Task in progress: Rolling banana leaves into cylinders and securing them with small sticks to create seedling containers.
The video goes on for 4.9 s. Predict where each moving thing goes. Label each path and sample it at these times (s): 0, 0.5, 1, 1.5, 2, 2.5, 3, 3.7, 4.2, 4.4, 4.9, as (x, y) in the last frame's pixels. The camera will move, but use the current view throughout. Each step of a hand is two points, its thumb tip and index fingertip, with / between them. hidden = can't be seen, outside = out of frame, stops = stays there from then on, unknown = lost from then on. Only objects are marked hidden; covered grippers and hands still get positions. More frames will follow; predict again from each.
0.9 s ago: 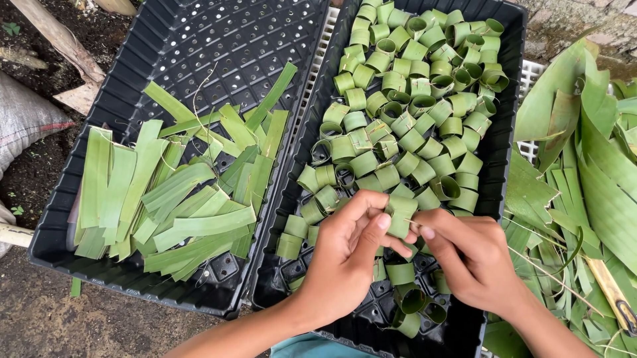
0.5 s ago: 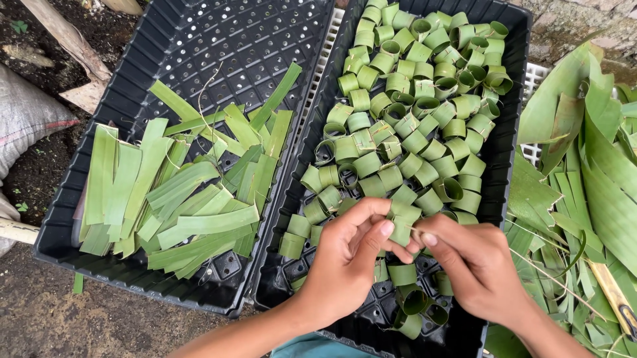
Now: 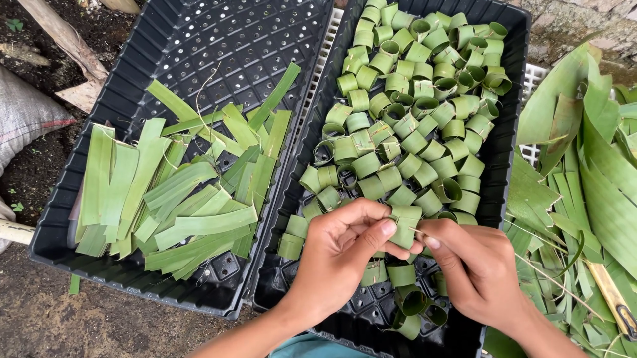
rolled banana leaf cylinder: (404, 226) (397, 228) (397, 223) (397, 220) (402, 223) (397, 238) (364, 230) hidden hidden hidden hidden
green banana leaf strip: (179, 183) (179, 183) (179, 183) (179, 183) (179, 183) (179, 183) (179, 183) (179, 183) (171, 185) (178, 141) (156, 174)
left hand: (387, 236)/(394, 230) (385, 231)/(388, 230) (385, 231)/(393, 223) (392, 236)/(392, 229) (396, 233)/(403, 231) (386, 246)/(395, 221) (324, 222)/(333, 203) (164, 222)/(156, 186) (147, 209)/(143, 202) (159, 217)/(147, 190) (142, 186)/(147, 201)
right hand: (425, 243)/(415, 243) (422, 246)/(411, 241) (418, 237)/(411, 236) (416, 236)/(411, 234) (417, 242)/(416, 256) (439, 239)/(429, 242) (384, 200)/(377, 195) (198, 186)/(194, 178) (193, 174)/(196, 172) (199, 152)/(205, 154) (191, 202)/(206, 208)

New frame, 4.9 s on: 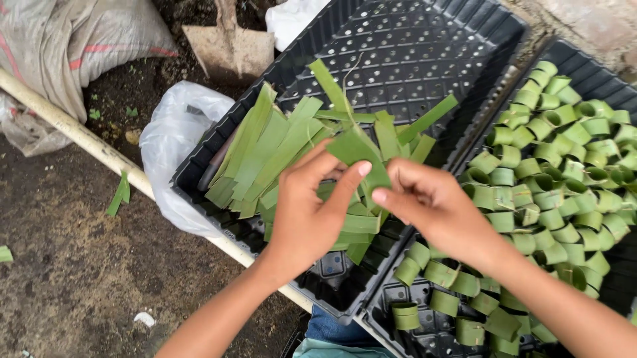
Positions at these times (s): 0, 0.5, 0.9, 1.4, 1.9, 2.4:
green banana leaf strip: (360, 159) (507, 284) (552, 302) (548, 295) (555, 298) (550, 307)
left hand: (367, 170)/(364, 185) (495, 296)/(484, 306) (532, 305)/(544, 318) (527, 307)/(536, 311) (524, 293)/(548, 293) (529, 305)/(553, 303)
right hand: (380, 197)/(393, 209) (536, 276)/(535, 267) (576, 303)/(571, 309) (579, 306)/(575, 305) (573, 318)/(582, 293) (563, 316)/(589, 302)

